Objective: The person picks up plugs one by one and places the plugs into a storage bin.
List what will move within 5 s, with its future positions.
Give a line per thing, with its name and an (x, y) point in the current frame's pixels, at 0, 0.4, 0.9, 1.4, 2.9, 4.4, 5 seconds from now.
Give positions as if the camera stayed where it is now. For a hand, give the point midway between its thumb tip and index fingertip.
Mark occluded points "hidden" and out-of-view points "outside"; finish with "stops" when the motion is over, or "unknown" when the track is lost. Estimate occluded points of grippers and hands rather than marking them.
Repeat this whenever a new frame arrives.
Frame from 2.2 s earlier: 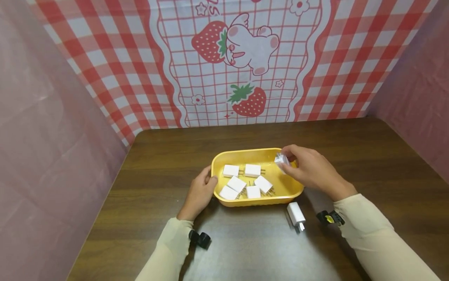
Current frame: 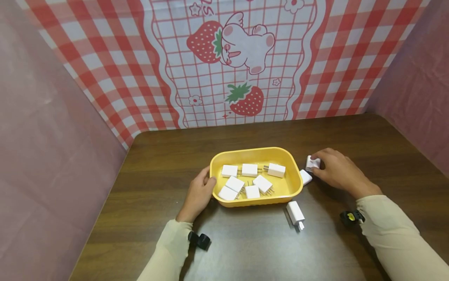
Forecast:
white plug adapter: (313, 163) (313, 164) (312, 164) (313, 163) (314, 161) (298, 163) (285, 166)
right hand: (313, 165) (311, 166) (311, 166) (312, 164) (315, 161) (302, 163) (288, 167)

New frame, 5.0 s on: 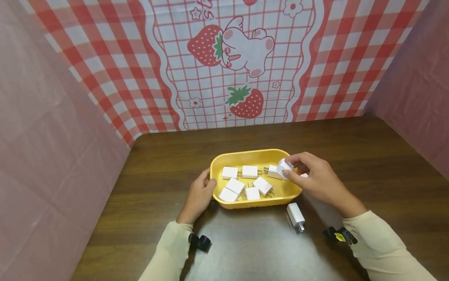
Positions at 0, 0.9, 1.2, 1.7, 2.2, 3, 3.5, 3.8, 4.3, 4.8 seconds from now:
white plug adapter: (285, 168) (255, 170) (244, 170) (241, 178) stops
right hand: (288, 168) (256, 171) (245, 169) (250, 164) (264, 167) (297, 177) (302, 197) (302, 202) (298, 209) (294, 210)

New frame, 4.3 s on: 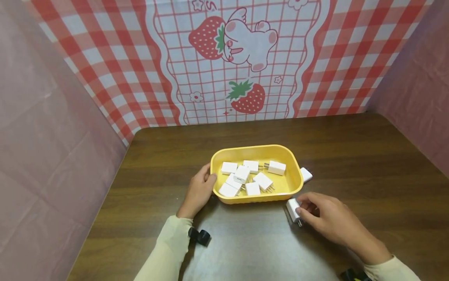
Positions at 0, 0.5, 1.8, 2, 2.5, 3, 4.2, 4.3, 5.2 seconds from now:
white plug adapter: (294, 210) (293, 208) (300, 217) (304, 214) (308, 209) (314, 198) (303, 180) (301, 178) (282, 168)
right hand: (299, 206) (294, 207) (295, 214) (299, 211) (304, 205) (310, 194) (301, 177) (298, 176) (280, 167)

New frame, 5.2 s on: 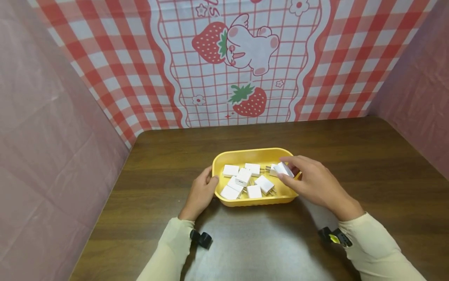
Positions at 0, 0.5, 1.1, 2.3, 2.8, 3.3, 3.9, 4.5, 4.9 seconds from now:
white plug adapter: (283, 170) (270, 169) (263, 166) (256, 166) stops
right hand: (282, 169) (270, 169) (263, 167) (258, 162) (276, 156) (300, 157) (308, 167) (308, 176) (307, 176)

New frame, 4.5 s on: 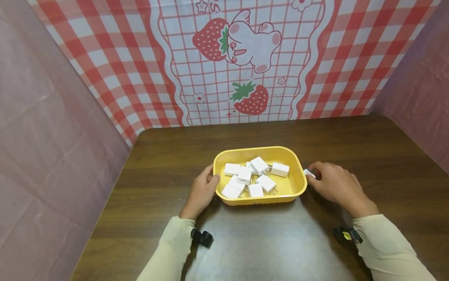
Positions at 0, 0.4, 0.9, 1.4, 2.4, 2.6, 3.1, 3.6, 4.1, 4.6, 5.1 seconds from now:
white plug adapter: (309, 174) (309, 174) (307, 172) (309, 173) (313, 175) (314, 175) (316, 169) (314, 164) (308, 158) (300, 154) (290, 153)
right hand: (310, 175) (309, 175) (305, 172) (305, 171) (308, 177) (309, 175) (312, 169) (311, 163) (306, 156) (298, 152) (287, 153)

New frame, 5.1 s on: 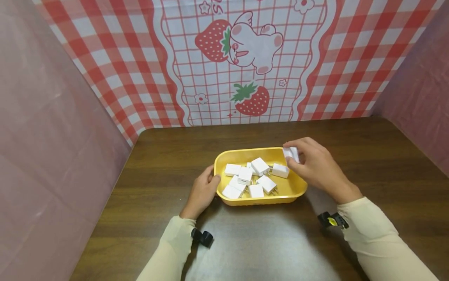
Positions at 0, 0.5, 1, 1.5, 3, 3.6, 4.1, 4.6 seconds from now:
white plug adapter: (291, 154) (279, 155) (269, 158) (252, 160) (226, 182) stops
right hand: (288, 154) (275, 159) (265, 163) (248, 164) (244, 173) (268, 166) (289, 163) (300, 163)

